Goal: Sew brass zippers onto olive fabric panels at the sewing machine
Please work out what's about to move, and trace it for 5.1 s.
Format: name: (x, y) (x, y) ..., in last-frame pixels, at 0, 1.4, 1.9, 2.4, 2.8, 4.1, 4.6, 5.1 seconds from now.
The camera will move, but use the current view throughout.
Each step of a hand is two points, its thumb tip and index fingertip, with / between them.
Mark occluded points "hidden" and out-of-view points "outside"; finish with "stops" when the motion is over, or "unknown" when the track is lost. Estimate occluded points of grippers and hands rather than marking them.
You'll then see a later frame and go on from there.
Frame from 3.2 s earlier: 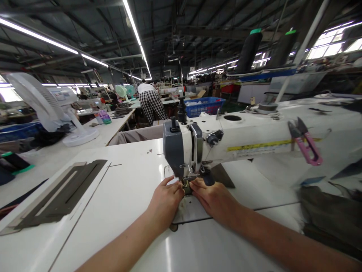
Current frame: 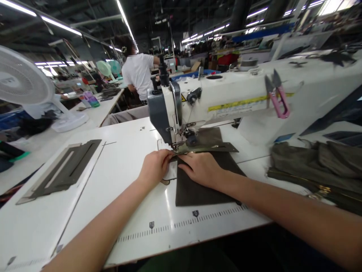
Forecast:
olive fabric panel with brass zipper: (206, 157) (207, 153) (204, 149) (206, 149) (195, 172) (188, 172) (198, 163) (200, 173)
left hand: (168, 155)/(173, 155) (174, 161)/(176, 159) (173, 159)/(175, 159) (171, 159)/(175, 158) (168, 183)/(177, 181) (176, 152)/(177, 157) (165, 151)/(166, 155) (172, 186)/(181, 180)
right hand: (181, 164)/(179, 158) (184, 161)/(178, 153) (183, 158)/(177, 153) (183, 156)/(177, 154) (212, 180)/(205, 181) (189, 203)/(179, 198) (189, 181)/(184, 184) (193, 145)/(190, 144)

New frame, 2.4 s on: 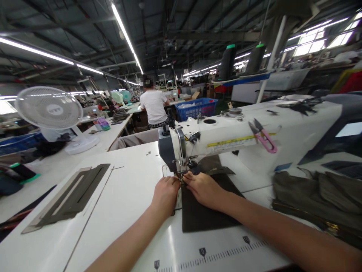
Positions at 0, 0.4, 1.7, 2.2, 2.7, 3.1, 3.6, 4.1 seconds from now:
olive fabric panel with brass zipper: (210, 178) (201, 202) (195, 204) (203, 194) (206, 204) (209, 209) (211, 208) (209, 214)
left hand: (178, 186)/(181, 186) (176, 214)/(184, 212) (183, 183)/(184, 187) (174, 181)/(174, 185) (179, 217)/(188, 211) (181, 202)/(186, 198) (183, 200)/(185, 202) (182, 197)/(190, 193)
right hand: (189, 184)/(183, 182) (219, 212)/(212, 213) (197, 237)/(187, 231) (195, 212)/(191, 215) (198, 173)/(195, 172) (214, 157)/(209, 168) (210, 167)/(210, 169) (194, 193)/(185, 183)

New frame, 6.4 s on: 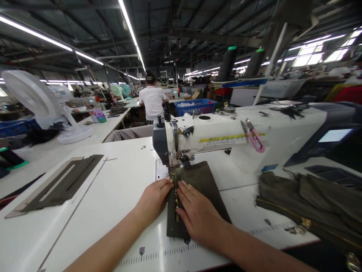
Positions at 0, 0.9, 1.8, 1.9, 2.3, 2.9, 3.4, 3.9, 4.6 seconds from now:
olive fabric panel with brass zipper: (193, 190) (191, 188) (194, 187) (193, 187) (195, 184) (193, 178) (192, 173) (189, 174) (194, 172)
left hand: (166, 193)/(176, 187) (167, 192)/(176, 185) (170, 207)/(179, 201) (171, 207)/(179, 202) (170, 203)/(178, 196) (172, 191)/(179, 186) (170, 183)/(176, 182) (166, 193)/(175, 185) (167, 193)/(179, 182)
right hand: (179, 209)/(176, 191) (178, 190)/(177, 186) (184, 216)/(178, 216) (185, 216)/(178, 217) (186, 213)/(177, 213) (184, 200)/(176, 200) (181, 190)/(175, 192) (180, 176)/(178, 177) (179, 172)/(182, 173)

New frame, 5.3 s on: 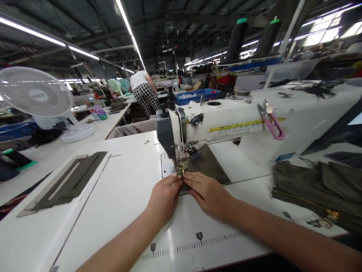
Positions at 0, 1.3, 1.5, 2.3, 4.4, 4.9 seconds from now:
olive fabric panel with brass zipper: (199, 166) (199, 160) (198, 159) (197, 159) (209, 176) (207, 172)
left hand: (178, 187)/(186, 182) (178, 179)/(182, 179) (178, 175)/(181, 176) (177, 174)/(179, 176) (219, 217)/(227, 204) (225, 207)/(236, 201)
right hand: (191, 190)/(182, 181) (189, 176)/(183, 172) (188, 173)/(183, 172) (188, 171)/(183, 171) unknown

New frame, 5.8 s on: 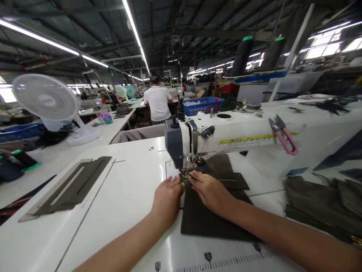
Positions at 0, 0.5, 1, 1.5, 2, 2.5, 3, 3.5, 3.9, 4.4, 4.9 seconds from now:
olive fabric panel with brass zipper: (216, 189) (218, 182) (216, 180) (215, 180) (217, 182) (230, 197) outside outside outside outside outside
left hand: (183, 187)/(187, 189) (185, 187)/(189, 188) (185, 184)/(188, 186) (184, 182)/(187, 185) (184, 185)/(187, 187) (202, 226)/(203, 204) outside outside outside outside outside
right hand: (194, 185)/(186, 180) (193, 185)/(188, 184) (193, 182)/(189, 183) (192, 180)/(187, 182) (192, 181)/(188, 183) (208, 189)/(211, 175) outside outside outside outside outside

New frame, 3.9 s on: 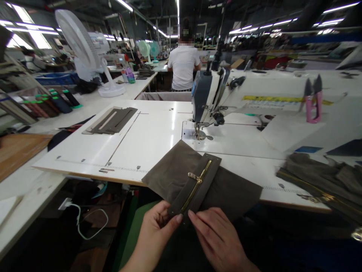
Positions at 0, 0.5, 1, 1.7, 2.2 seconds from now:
olive fabric panel with brass zipper: (201, 181) (188, 191) (181, 192) (183, 193) (184, 192)
left hand: (187, 216)/(183, 214) (166, 207)/(170, 212) (157, 207)/(157, 217) (156, 206)/(159, 194) (157, 212)/(156, 195)
right hand: (201, 226)/(188, 215) (180, 226)/(174, 213) (168, 225)/(162, 217) (164, 185)/(166, 181) (164, 182)/(166, 178)

